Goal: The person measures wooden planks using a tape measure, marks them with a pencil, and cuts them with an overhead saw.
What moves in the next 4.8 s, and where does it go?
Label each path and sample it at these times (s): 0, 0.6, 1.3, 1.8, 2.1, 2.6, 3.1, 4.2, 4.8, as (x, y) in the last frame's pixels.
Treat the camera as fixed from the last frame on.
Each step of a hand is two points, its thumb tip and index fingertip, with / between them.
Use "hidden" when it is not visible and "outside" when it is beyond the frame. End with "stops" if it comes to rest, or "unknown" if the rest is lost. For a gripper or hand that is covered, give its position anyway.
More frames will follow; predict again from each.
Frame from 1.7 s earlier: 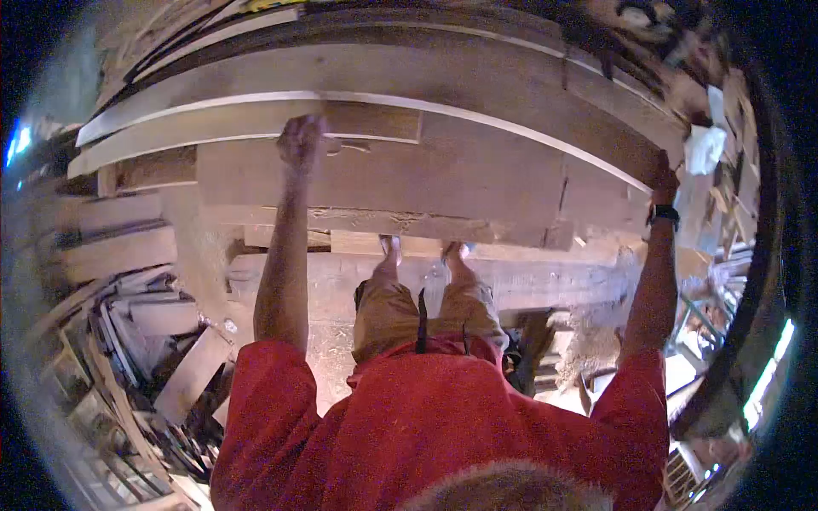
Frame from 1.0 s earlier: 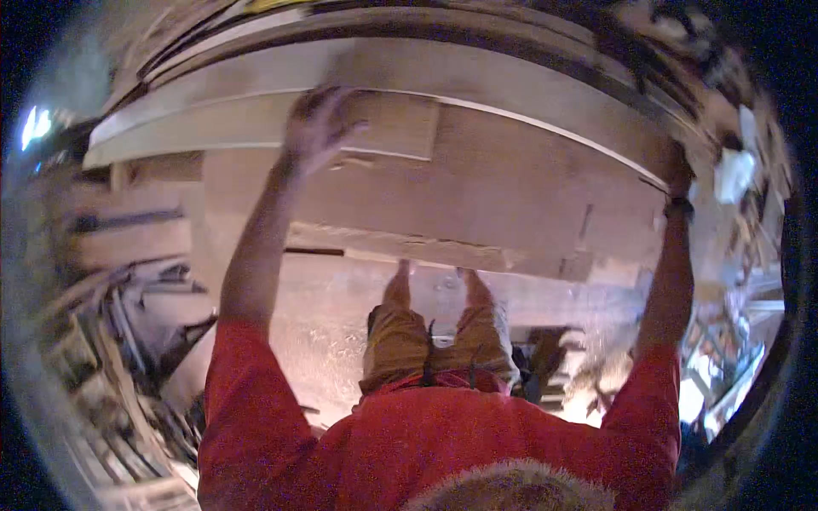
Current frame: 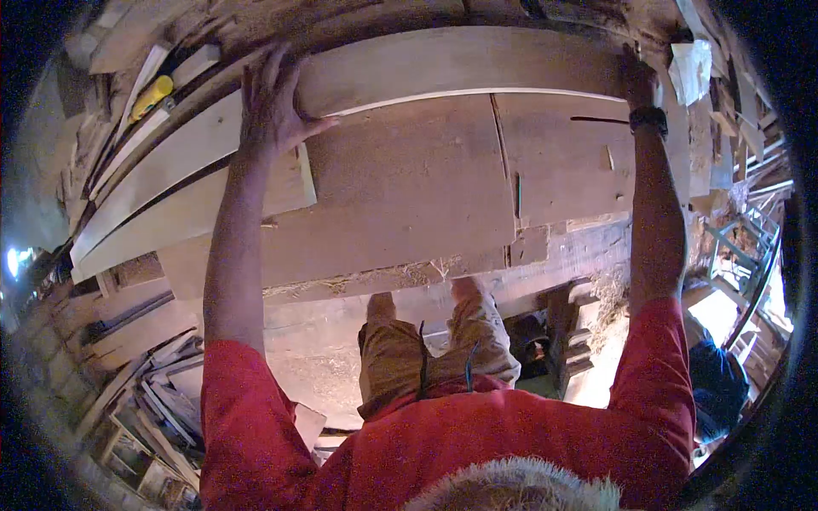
long pale wooden plank: (300, 89) (295, 92) (287, 86) (250, 104) (250, 104) (250, 104) (250, 104) (295, 92) (310, 101)
shorter wooden plank: (185, 211) (185, 211) (185, 211) (182, 214) (170, 220) (168, 232) (215, 238) (200, 244) (200, 244)
yellow pencil: (638, 51) (637, 72) (486, 111) (311, 197) (295, 185) (367, 181) (591, 150) hidden hidden
left hand: (329, 116)/(303, 50) (334, 112)/(294, 50) (220, 184)/(188, 172) (145, 237)/(139, 244) (133, 241)/(140, 241) (146, 256)/(150, 251) (161, 256)/(170, 260) (258, 155)/(236, 105) (269, 173)/(241, 112)
right hand: (626, 66)/(623, 50) (619, 70)/(624, 76) (630, 68)/(634, 55) (308, 224)/(295, 164) (288, 215)/(279, 143) (364, 211)/(342, 154) (561, 140)/(563, 127) (574, 81)/(575, 82) (587, 84)/(590, 83)

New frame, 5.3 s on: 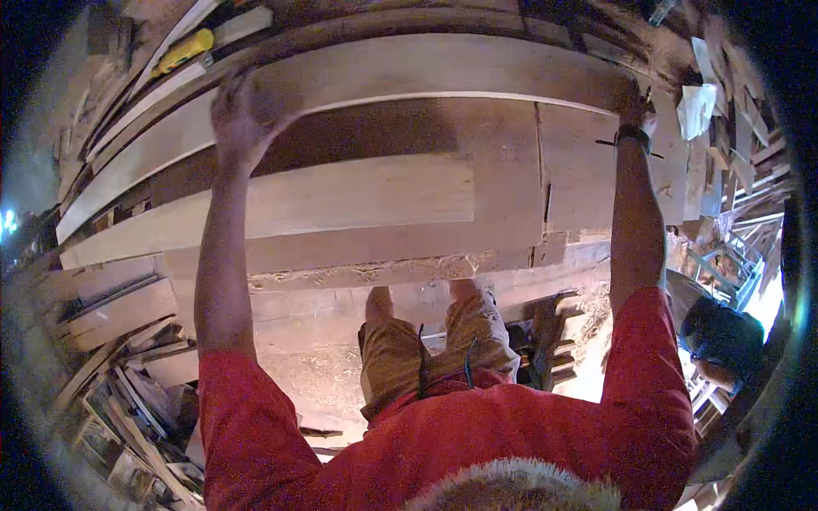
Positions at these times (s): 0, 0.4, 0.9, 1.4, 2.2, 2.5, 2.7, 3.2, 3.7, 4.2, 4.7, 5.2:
long pale wooden plank: (288, 87) (237, 105) (263, 98) (301, 86) (293, 82) (295, 78) (284, 77) (284, 82) (296, 70) (247, 91) (279, 74) (284, 79)
yellow pencil: hidden hidden hidden (616, 128) (612, 97) (604, 96) (643, 110) (644, 109) (646, 107) (633, 109) (665, 105) hidden
left hand: (288, 106)/(254, 72) (168, 140)/(158, 152) (136, 164)/(145, 157) (124, 174)/(135, 171) (129, 165)/(137, 165) (132, 165)/(140, 160) (145, 154)/(147, 148) (370, 92)/(350, 25) (368, 90)/(352, 23) (319, 87)/(295, 37) (319, 64)/(290, 32) (338, 46)/(298, 22)
right hand: (623, 94)/(633, 99) (625, 86)/(631, 77) (633, 87)/(633, 76) (589, 114)/(598, 97) (586, 78)/(607, 79) (593, 86)/(611, 88) (615, 92)/(638, 99) (624, 95)/(639, 100) (624, 97)/(638, 99) (615, 104)/(622, 97) (652, 95)/(658, 94) (697, 38)/(701, 32)

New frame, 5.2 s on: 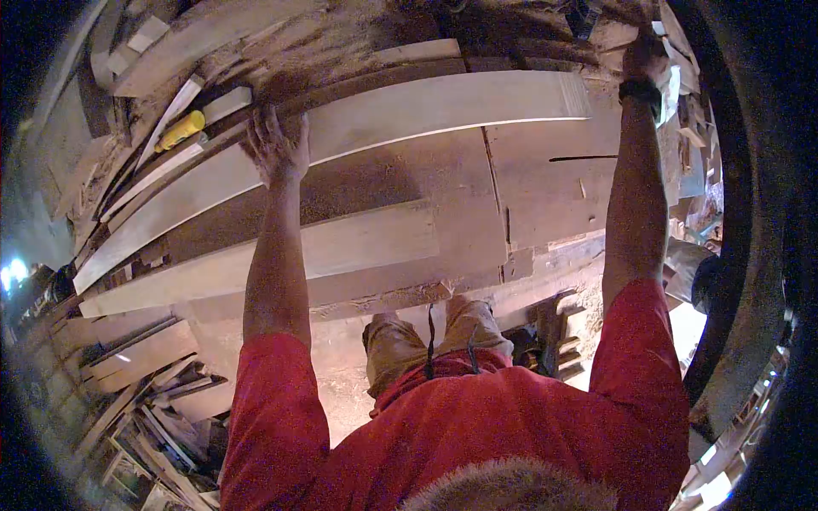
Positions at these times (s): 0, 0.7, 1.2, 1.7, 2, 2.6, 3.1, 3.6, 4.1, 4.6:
yellow pencil: hidden hidden (645, 85) (642, 88) (661, 115) (656, 129) (665, 143) (667, 155) (670, 165) (672, 189)
dark overhead saw: (524, 4) (535, 6) (558, 24) (569, 39) (567, 40) (585, 47) (582, 57) (582, 62) (584, 65) (588, 81)
left hand: (307, 122)/(271, 106) (307, 120)/(272, 103) (307, 120)/(272, 105) (312, 122)/(280, 101) (311, 123)/(282, 102) (312, 123)/(283, 102) (310, 126)/(284, 104) (312, 122)/(285, 101) (309, 123)/(282, 101) (311, 118)/(282, 93)
right hand: (634, 32)/(640, 22) (605, 17)/(601, 11) (624, 68)/(622, 62) (617, 77)/(630, 75) (619, 92)/(633, 91) (643, 113)/(643, 103) (643, 123)/(642, 117) (657, 139)/(644, 125) (641, 135)/(648, 133) (650, 161)/(649, 150)

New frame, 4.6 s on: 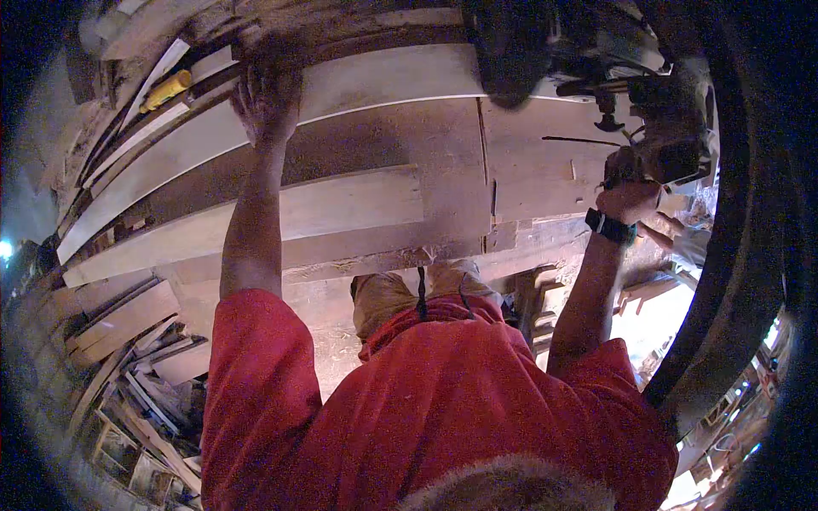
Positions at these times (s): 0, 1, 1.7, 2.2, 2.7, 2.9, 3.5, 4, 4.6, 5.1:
long pale wooden plank: (252, 118) (252, 118) (252, 118) (252, 118) (241, 121) (240, 112) (216, 118) stops
shorter wooden plank: (225, 227) (225, 227) (225, 227) (225, 227) (225, 227) (225, 227) (225, 227) (225, 227) (167, 261) (169, 258)
yellow pencil: (665, 189) (664, 139) (605, 82) (556, 48) hidden hidden hidden hidden hidden hidden
dark overhead saw: (594, 70) (586, 32) (577, 7) hidden hidden hidden hidden hidden outside outside
short wooden offcut: hidden (535, 75) (535, 75) (527, 78) (578, 266) (581, 296) (604, 291) (510, 317) hidden hidden
left hand: (302, 78)/(274, 52) (300, 83)/(270, 61) (296, 80)/(269, 62) (300, 81)/(270, 61) (300, 86)/(270, 60) (292, 89)/(270, 62) (317, 203)/(301, 182) (318, 202)/(304, 184) (318, 227)/(283, 193) (276, 249)/(240, 207)
right hand: (646, 158)/(646, 147) (634, 111)/(641, 105) (588, 44)/(605, 37) (524, 103)/(546, 56) (573, 265)/(592, 262) (579, 291)/(591, 294) (599, 291)/(599, 292) (524, 309)/(515, 301) (532, 270)/(534, 251) (441, 261)/(469, 243)

